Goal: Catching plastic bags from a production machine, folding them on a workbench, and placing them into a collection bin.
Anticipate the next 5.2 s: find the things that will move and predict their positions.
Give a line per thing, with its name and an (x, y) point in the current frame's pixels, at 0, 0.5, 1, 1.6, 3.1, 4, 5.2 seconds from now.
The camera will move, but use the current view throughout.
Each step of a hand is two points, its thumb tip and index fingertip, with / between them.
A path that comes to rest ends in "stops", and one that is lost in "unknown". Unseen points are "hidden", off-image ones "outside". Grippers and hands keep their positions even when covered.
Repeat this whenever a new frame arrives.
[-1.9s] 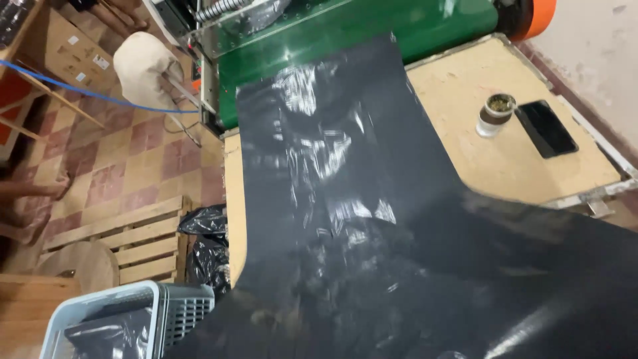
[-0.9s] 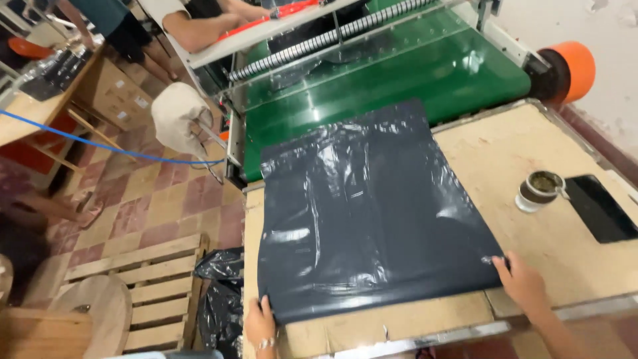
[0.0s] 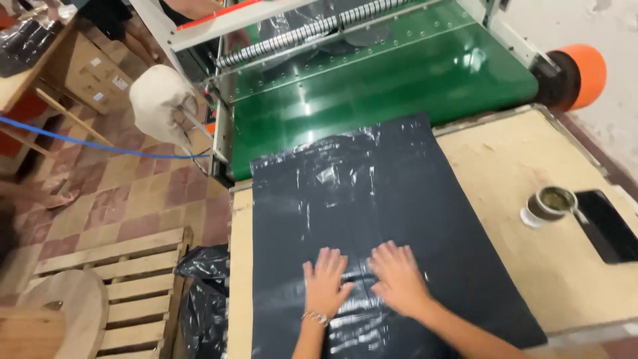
black plastic bag bundle: (369, 249) (361, 232) (364, 239) (370, 267) (359, 283) (370, 288) (429, 291)
left hand: (348, 285)/(334, 259) (353, 219)/(343, 198) (295, 189)/(314, 190) (255, 222)/(244, 220) (242, 340)/(245, 332) (286, 304)/(258, 290) (356, 280)/(356, 294)
right hand: (377, 288)/(374, 268) (415, 145)/(443, 135) (418, 141)/(427, 130) (478, 217)/(461, 208) (491, 268)/(477, 263) (430, 248)/(443, 223) (460, 336)/(433, 336)

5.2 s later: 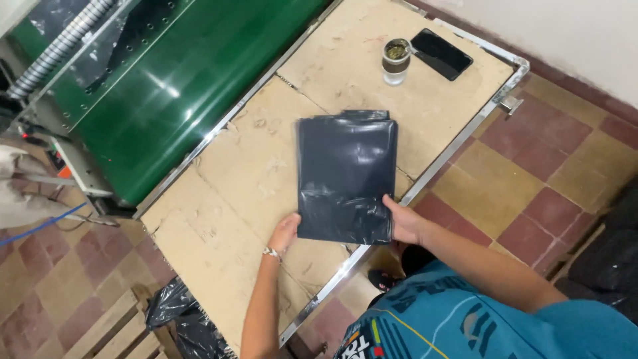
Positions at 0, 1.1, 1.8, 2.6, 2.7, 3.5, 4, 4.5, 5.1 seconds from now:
black plastic bag bundle: (346, 179) (355, 175) (356, 175) outside outside outside outside outside outside
mate cup with metal straw: (396, 60) (390, 65) (487, 111) outside outside outside outside outside outside
left hand: (293, 211)/(300, 222) (319, 146)/(310, 146) (322, 149)/(318, 148) outside outside outside outside outside outside
right hand: (379, 194)/(364, 208) (382, 73)/(390, 45) (507, 116)/(465, 69) outside outside outside outside outside outside

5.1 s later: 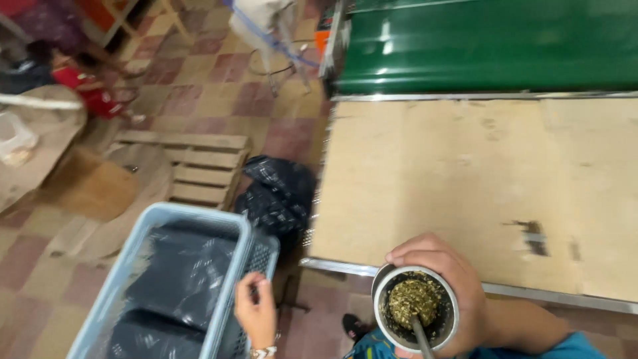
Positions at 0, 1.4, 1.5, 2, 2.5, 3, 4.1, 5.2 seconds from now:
mate cup with metal straw: (415, 307) outside outside outside stops
left hand: (265, 281)/(262, 276) (526, 240)/(519, 238) (524, 236)/(518, 233) (503, 211)/(501, 210) (450, 197)/(450, 197) (460, 197)/(463, 200) (461, 91)/(468, 99) (410, 226)/(396, 227)
right hand: (398, 355)/(401, 262) outside outside (596, 219)/(602, 206) (584, 196)/(589, 179) (583, 199)/(590, 183) (572, 202)/(582, 183) (607, 211)/(632, 192)

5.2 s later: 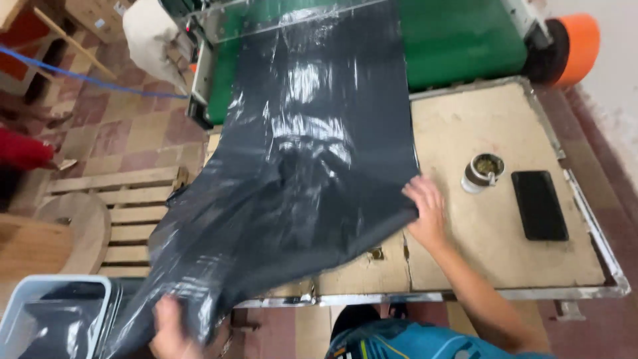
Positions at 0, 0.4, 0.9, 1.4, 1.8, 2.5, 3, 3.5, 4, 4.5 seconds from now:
black plastic bag bundle: (299, 170) (289, 228) (289, 153) (269, 184) (252, 200) (287, 171) (303, 157) (284, 150) (285, 169) (303, 192)
left hand: (147, 289)/(152, 287) (120, 175)/(115, 181) (220, 222)/(207, 226) (203, 252)/(198, 263) (280, 267)/(274, 247) (265, 178)/(249, 157) (295, 149)/(296, 143) (210, 136)/(252, 141) (236, 156)/(230, 151) (234, 159)/(229, 154)
right hand: (400, 212)/(410, 194) (419, 267)/(417, 253) (413, 204)/(427, 204) (430, 230)/(440, 216) (308, 271)/(309, 255) (332, 167)/(341, 146) (385, 95)/(411, 91) (394, 131)/(391, 130) (390, 149)/(378, 138) (385, 134)/(384, 125)

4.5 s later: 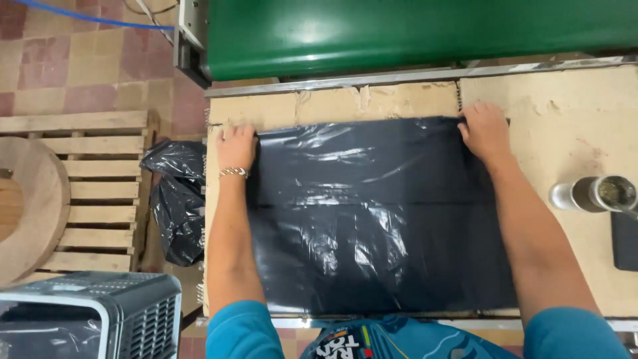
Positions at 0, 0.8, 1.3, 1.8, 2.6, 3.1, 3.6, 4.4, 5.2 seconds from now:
black plastic bag bundle: (377, 214) (362, 239) (369, 236) (371, 233) (385, 276) (428, 248) (438, 254) outside outside
left hand: (255, 137)/(249, 131) (310, 276)/(305, 253) (314, 238)/(290, 213) (282, 232)/(251, 208) (356, 234)/(364, 257) (359, 231)/(351, 237) (432, 223)/(424, 209) outside outside
right hand: (460, 123)/(463, 111) (406, 279)/(405, 257) (408, 231)/(430, 204) (456, 211)/(484, 187) (387, 312)/(378, 303) (424, 309)/(415, 303) (476, 294)/(479, 280) outside/(14, 342) outside

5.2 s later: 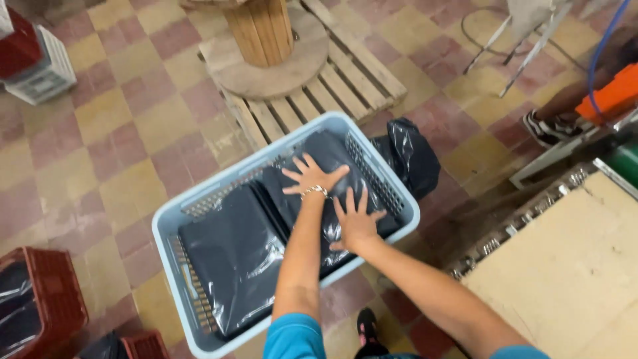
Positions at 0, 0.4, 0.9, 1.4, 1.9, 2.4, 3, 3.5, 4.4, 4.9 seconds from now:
black plastic bag bundle: (329, 199) (329, 196) (353, 205) stops
left hand: (349, 168)/(306, 156) (353, 172)/(311, 155) (350, 155)/(311, 145) outside/(595, 333) outside outside outside outside outside outside
right hand: (333, 248)/(335, 202) (336, 246)/(339, 201) (440, 302)/(438, 277) outside outside outside outside outside outside outside

